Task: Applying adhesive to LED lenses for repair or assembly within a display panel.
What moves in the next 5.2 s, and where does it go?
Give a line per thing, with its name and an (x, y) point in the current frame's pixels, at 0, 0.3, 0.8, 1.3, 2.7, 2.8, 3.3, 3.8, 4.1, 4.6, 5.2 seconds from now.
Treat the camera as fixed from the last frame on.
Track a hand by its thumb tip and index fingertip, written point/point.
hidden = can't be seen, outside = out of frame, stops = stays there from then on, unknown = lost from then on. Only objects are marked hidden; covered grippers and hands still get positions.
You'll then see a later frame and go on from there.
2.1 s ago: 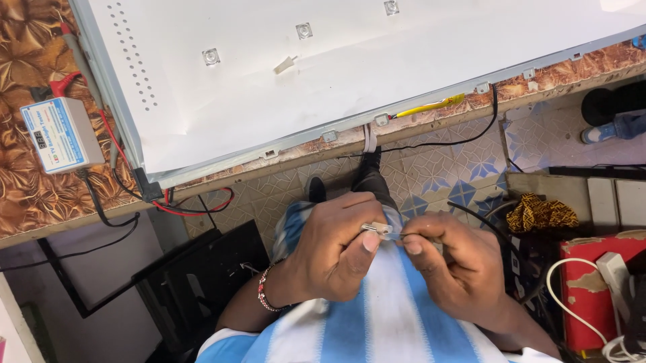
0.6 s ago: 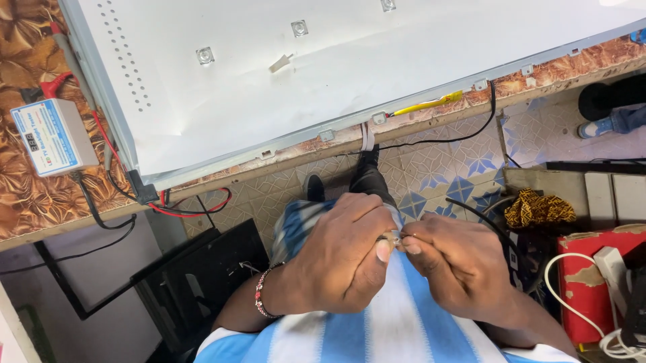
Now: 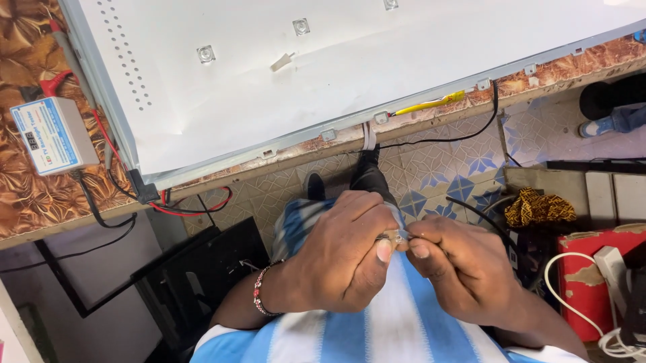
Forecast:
small clear plastic lens piece: (394, 237) (395, 237) (402, 240) (398, 238) (401, 256) (402, 254) (407, 250) (405, 242) (394, 238) (399, 250) (401, 249)
small thin metal blade: (406, 235) (408, 236) (413, 235) hidden (412, 255) (414, 251) (417, 245) (413, 234) (419, 247) (419, 250) (414, 249)
left hand: (388, 246)/(391, 244) (390, 249)/(393, 246) (396, 255)/(395, 248) (392, 255)/(386, 246) (398, 265)/(387, 260) (399, 266)/(395, 258) (407, 263)/(397, 257) (403, 256)/(397, 248) (388, 254)/(391, 244) (394, 264)/(390, 256) (397, 263)/(398, 251)
right hand: (420, 250)/(406, 238) (425, 250)/(409, 249) (424, 251)/(408, 264) (416, 239)/(410, 268) (441, 265)/(415, 245) (443, 258)/(421, 250) (429, 251)/(419, 253) (422, 242)/(412, 253) (434, 258)/(415, 249) (440, 263)/(422, 257) (431, 258)/(415, 259)

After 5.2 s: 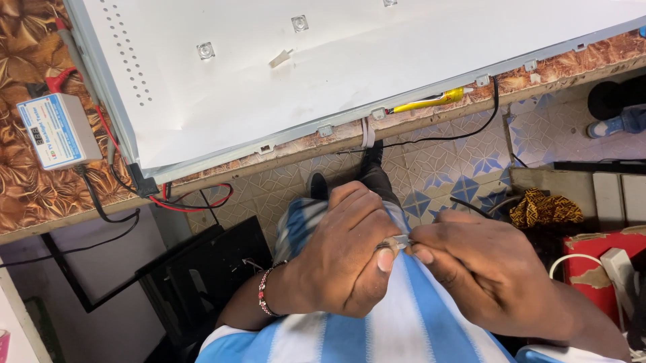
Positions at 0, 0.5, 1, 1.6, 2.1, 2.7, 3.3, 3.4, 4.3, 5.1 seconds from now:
small clear plastic lens piece: (394, 242) (397, 227) (390, 229) (393, 228) (385, 222) (390, 234) (384, 239) (388, 241) stops
small thin metal blade: (408, 243) (408, 238) (408, 233) (403, 226) (398, 220) (404, 234) (402, 242) (407, 246) (400, 248) (400, 242)
left hand: (388, 255)/(391, 245) (398, 238)/(391, 230) (387, 242)/(391, 227) (387, 242)/(388, 238) (383, 235)/(387, 233) (384, 247)/(390, 238) (376, 251)/(382, 244) (377, 254)/(384, 243) (373, 262)/(383, 242) (374, 261)/(380, 250)
right hand: (424, 251)/(410, 253) (415, 228)/(408, 248) (421, 246)/(403, 249) (410, 237)/(405, 253) (406, 233)/(402, 246) (412, 245)/(401, 255) (410, 255)/(407, 248) (419, 253)/(415, 252) (418, 262)/(402, 269) (405, 254)/(404, 268)

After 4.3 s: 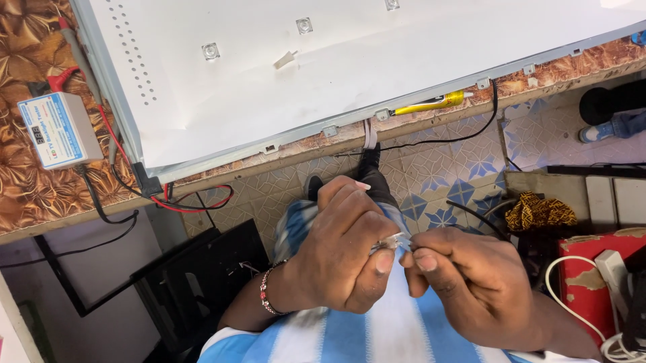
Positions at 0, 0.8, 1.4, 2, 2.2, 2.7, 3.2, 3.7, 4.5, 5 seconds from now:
small clear plastic lens piece: (393, 242) (396, 240) (385, 235) (387, 226) (392, 227) (392, 233) (396, 246) (386, 225) (401, 215) (404, 217)
small thin metal blade: (408, 245) (407, 239) (396, 236) (405, 229) (407, 229) (409, 234) (409, 245) (399, 224) hidden hidden
left hand: (384, 257)/(391, 239) (385, 256)/(387, 247) (381, 245)/(381, 248) (378, 239)/(382, 232) (384, 237)/(385, 232) (381, 245)/(385, 236) (387, 257)/(391, 252) (379, 237)/(374, 240) (388, 231)/(390, 224) (397, 228)/(390, 226)
right hand: (426, 259)/(409, 266) (414, 251)/(411, 265) (406, 244)/(403, 262) (419, 242)/(406, 240) (418, 243)/(407, 237) (417, 248)/(407, 246) (415, 252)/(420, 274) (409, 237)/(403, 250) (412, 234)/(395, 248) (413, 225)/(414, 258)

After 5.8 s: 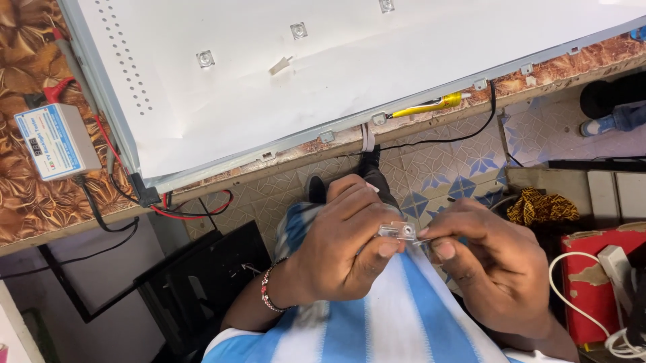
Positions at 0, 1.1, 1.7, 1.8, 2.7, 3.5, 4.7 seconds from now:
small clear plastic lens piece: (399, 231) (392, 251) (399, 239) (398, 233) (393, 260) (389, 255) (390, 247)
small thin metal blade: (422, 241) (405, 249) hidden hidden (412, 258) (400, 249) (404, 253)
left hand: (390, 247)/(403, 238) (386, 261)/(391, 248) (396, 246)/(392, 230) (397, 241)/(391, 226) (386, 269)/(390, 254) (385, 262)/(390, 248) (381, 258)/(394, 256)
right hand: (439, 246)/(424, 233) (414, 263)/(404, 263) (416, 241)/(411, 266) (416, 232)/(411, 262) (427, 271)/(412, 268) (407, 259)/(407, 272) (412, 258)/(409, 283)

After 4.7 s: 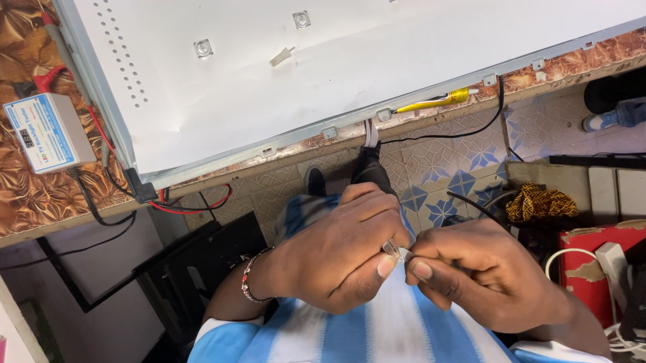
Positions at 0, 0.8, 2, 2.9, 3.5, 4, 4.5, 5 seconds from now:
small clear plastic lens piece: (396, 251) (391, 224) (414, 242) (416, 258) (412, 269) (416, 267) (427, 262) (470, 201)
small thin metal blade: (409, 256) hidden hidden hidden (439, 260) (427, 265) (432, 266) (473, 204)
left hand: (387, 264)/(398, 259) (390, 235)/(384, 224) (399, 253)/(409, 235) (400, 261)/(413, 249) (396, 276)/(413, 255) (399, 275)/(418, 267) (418, 255)/(416, 286) (468, 189)/(454, 226)
right hand: (418, 263)/(413, 287) (402, 238)/(409, 246) (438, 255)/(444, 242) (434, 263)/(439, 255) (454, 270)/(448, 244) (449, 273)/(441, 259) (447, 264)/(437, 262) (487, 204)/(480, 201)

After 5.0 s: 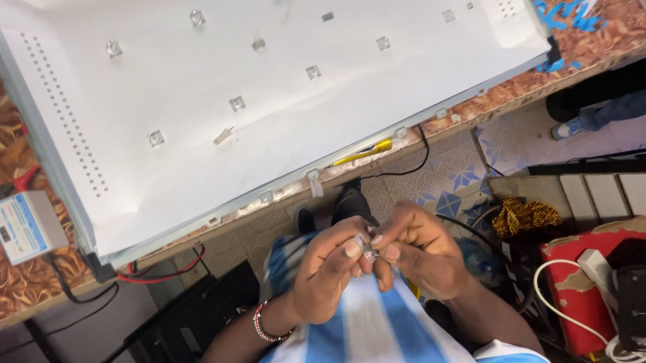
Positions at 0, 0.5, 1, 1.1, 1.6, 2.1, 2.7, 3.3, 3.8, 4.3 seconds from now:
small clear plastic lens piece: (365, 248) (406, 154) (416, 85) (411, 86) (266, 149) (311, 169) (292, 188) (296, 120) (254, 113) (252, 105)
yellow adhesive tube: (364, 152) (364, 152) hidden hidden hidden hidden (405, 173) (390, 128) (403, 101) (383, 116)
left hand: (354, 241)/(363, 270) (396, 148)/(414, 155) (413, 89)/(407, 67) (403, 97)/(401, 73) (274, 150)/(255, 145) (306, 169)/(304, 153) (280, 193)/(275, 177) (288, 126)/(286, 117) (247, 123)/(239, 111) (241, 110)/(244, 105)
right hand: (387, 248)/(380, 245) (501, 96)/(489, 84) outside outside (417, 160)/(398, 148) (375, 184)/(365, 163) (423, 178)/(410, 150) (392, 150)/(398, 109) (416, 102)/(412, 93) (418, 109)/(385, 87)

